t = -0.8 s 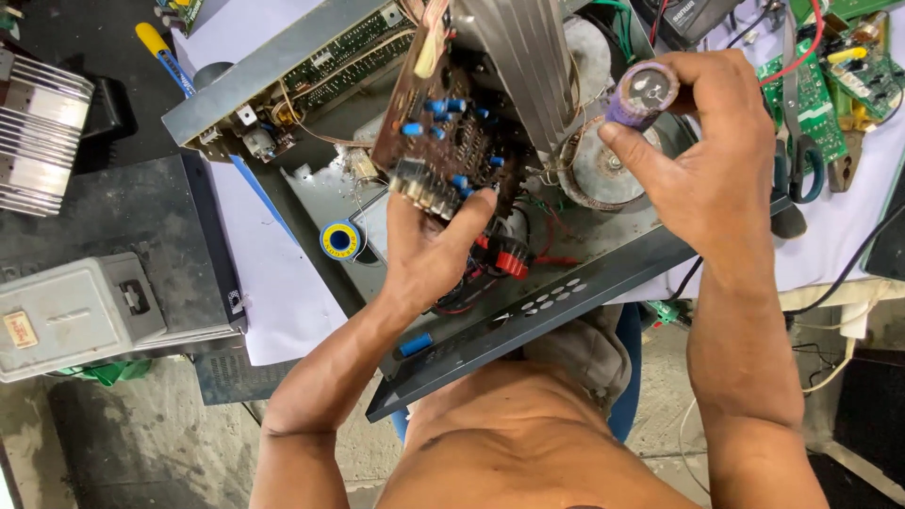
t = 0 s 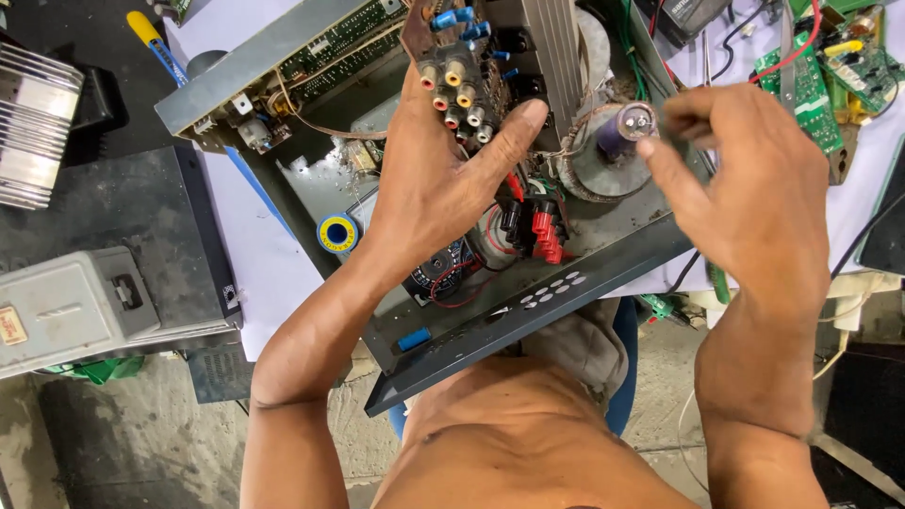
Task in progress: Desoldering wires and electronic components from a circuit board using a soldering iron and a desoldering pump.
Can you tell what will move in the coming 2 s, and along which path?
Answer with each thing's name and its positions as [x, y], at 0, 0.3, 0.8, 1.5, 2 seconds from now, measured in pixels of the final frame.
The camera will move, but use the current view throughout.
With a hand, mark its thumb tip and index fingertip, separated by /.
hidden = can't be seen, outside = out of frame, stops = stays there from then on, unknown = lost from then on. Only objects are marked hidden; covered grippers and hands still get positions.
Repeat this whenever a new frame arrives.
brown circuit board with metal heatsink: [492, 68] [478, 81] [480, 77] [480, 73] [470, 73]
left hand: [533, 108]/[489, 43] [513, 110]/[485, 90] [506, 108]/[481, 93] [505, 108]/[459, 106] [496, 102]/[478, 94]
right hand: [638, 157]/[661, 122] [459, 342]/[464, 344] [433, 340]/[429, 348] [408, 341]/[417, 344] [420, 338]/[425, 353]

